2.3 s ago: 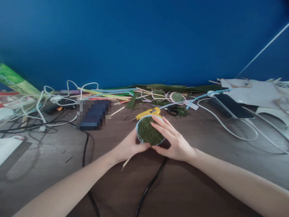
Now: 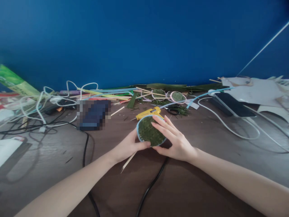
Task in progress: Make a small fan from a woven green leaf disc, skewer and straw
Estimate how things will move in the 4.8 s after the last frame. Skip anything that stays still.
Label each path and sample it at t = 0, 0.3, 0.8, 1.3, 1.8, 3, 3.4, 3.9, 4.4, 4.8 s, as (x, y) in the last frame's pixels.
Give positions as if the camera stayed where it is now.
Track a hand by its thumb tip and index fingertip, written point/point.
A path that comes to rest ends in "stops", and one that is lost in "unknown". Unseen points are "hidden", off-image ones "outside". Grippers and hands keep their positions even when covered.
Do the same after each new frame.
left hand: (151, 142)/(153, 125) (143, 127)/(153, 126) (140, 123)/(152, 121) (141, 126)/(151, 128) (139, 124)/(152, 125) (140, 125)/(153, 127) (140, 124)/(153, 127) (141, 127)/(153, 130) (153, 146)/(156, 141) (152, 147)/(155, 142)

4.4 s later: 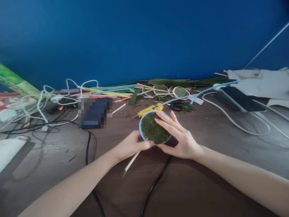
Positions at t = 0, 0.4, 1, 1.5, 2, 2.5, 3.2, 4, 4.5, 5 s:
woven leaf fan with blue rim: (155, 127) (154, 129) (154, 129) (154, 129) (155, 127) (161, 125) (159, 142) (156, 151) (155, 155) (155, 156)
left hand: (156, 143)/(159, 138) (156, 144)/(158, 140) (158, 145)/(160, 139) (157, 146)/(159, 139) (154, 139)/(156, 143) (138, 122)/(148, 138) (152, 134)/(148, 139) (155, 140)/(152, 143) (156, 142)/(153, 145) (156, 142)/(154, 145)
right hand: (160, 143)/(156, 120) (160, 144)/(155, 121) (161, 144)/(154, 123) (161, 143)/(154, 123) (159, 142)/(155, 121) (176, 131)/(159, 127) (167, 131)/(163, 132) (162, 139)/(160, 141) (162, 139)/(162, 143) (164, 138)/(165, 145)

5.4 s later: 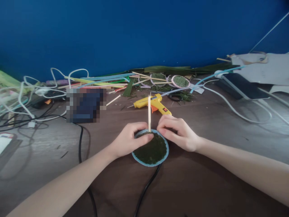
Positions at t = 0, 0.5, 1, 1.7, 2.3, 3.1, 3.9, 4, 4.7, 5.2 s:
right hand: (161, 131)/(161, 137) (159, 134)/(161, 138) (160, 135)/(160, 138) (159, 135)/(161, 139) (159, 135)/(162, 139) (159, 136)/(162, 140) (158, 139)/(162, 142) (159, 137)/(161, 141) (159, 137)/(164, 141) (157, 138)/(164, 142)

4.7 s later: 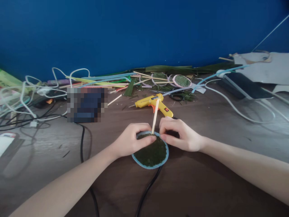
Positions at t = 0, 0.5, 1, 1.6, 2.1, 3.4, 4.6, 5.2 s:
woven leaf fan with blue rim: (150, 151) (152, 151) (152, 151) (152, 153) (152, 154) (157, 154) stops
left hand: (156, 137)/(152, 141) (156, 138)/(153, 140) (156, 137)/(153, 141) (157, 139)/(153, 142) (156, 139)/(154, 143) (151, 134)/(150, 134) (153, 129)/(149, 131) (151, 135)/(150, 134)

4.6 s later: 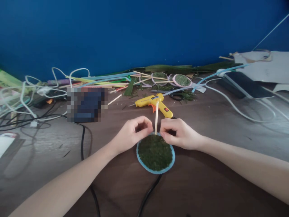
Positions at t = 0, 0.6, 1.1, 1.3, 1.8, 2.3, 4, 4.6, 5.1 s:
woven leaf fan with blue rim: (156, 153) (158, 153) (156, 148) (155, 147) (152, 146) (152, 147) hidden (171, 77) (171, 77)
yellow hot glue gun: (154, 101) (154, 101) (154, 101) (154, 101) (154, 101) (154, 101) (154, 101) (152, 101) (131, 103)
left hand: (153, 129)/(149, 130) (151, 135)/(150, 134) (154, 131)/(150, 129) (154, 129)/(152, 126) (155, 130)/(149, 135) (156, 131)/(148, 136) (145, 120)/(144, 127) (146, 130)/(144, 137) (143, 130)/(137, 139)
right hand: (162, 133)/(168, 139) (162, 132)/(168, 137) (159, 129)/(165, 135) (159, 127)/(164, 133) (159, 123)/(166, 133) (157, 129)/(167, 136) unknown

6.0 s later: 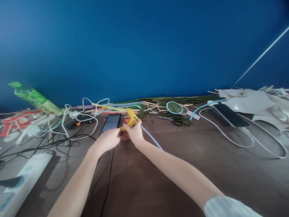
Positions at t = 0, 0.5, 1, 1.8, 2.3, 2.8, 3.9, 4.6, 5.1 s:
black-handled scissors: (175, 122) (175, 122) (175, 122) (176, 123) (190, 112) (207, 109) (201, 116) stops
short green leaf piece: (141, 113) (141, 113) (141, 113) (141, 113) (141, 113) (141, 113) (141, 114) (161, 129) (160, 134)
left hand: (118, 137)/(119, 140) (120, 142)/(119, 148) (123, 141)/(118, 144) (157, 159)/(158, 157) (162, 164)/(164, 158) (162, 162)/(160, 160) (159, 140)/(164, 140) (158, 131)/(155, 130) (160, 134)/(156, 139)
right hand: (124, 125)/(136, 119) (131, 130)/(135, 122) (171, 124)/(166, 123) (177, 123)/(174, 122) (181, 113)/(179, 113) (202, 107)/(200, 106) (144, 112)/(146, 115) (162, 129)/(165, 131) (164, 135)/(166, 137)

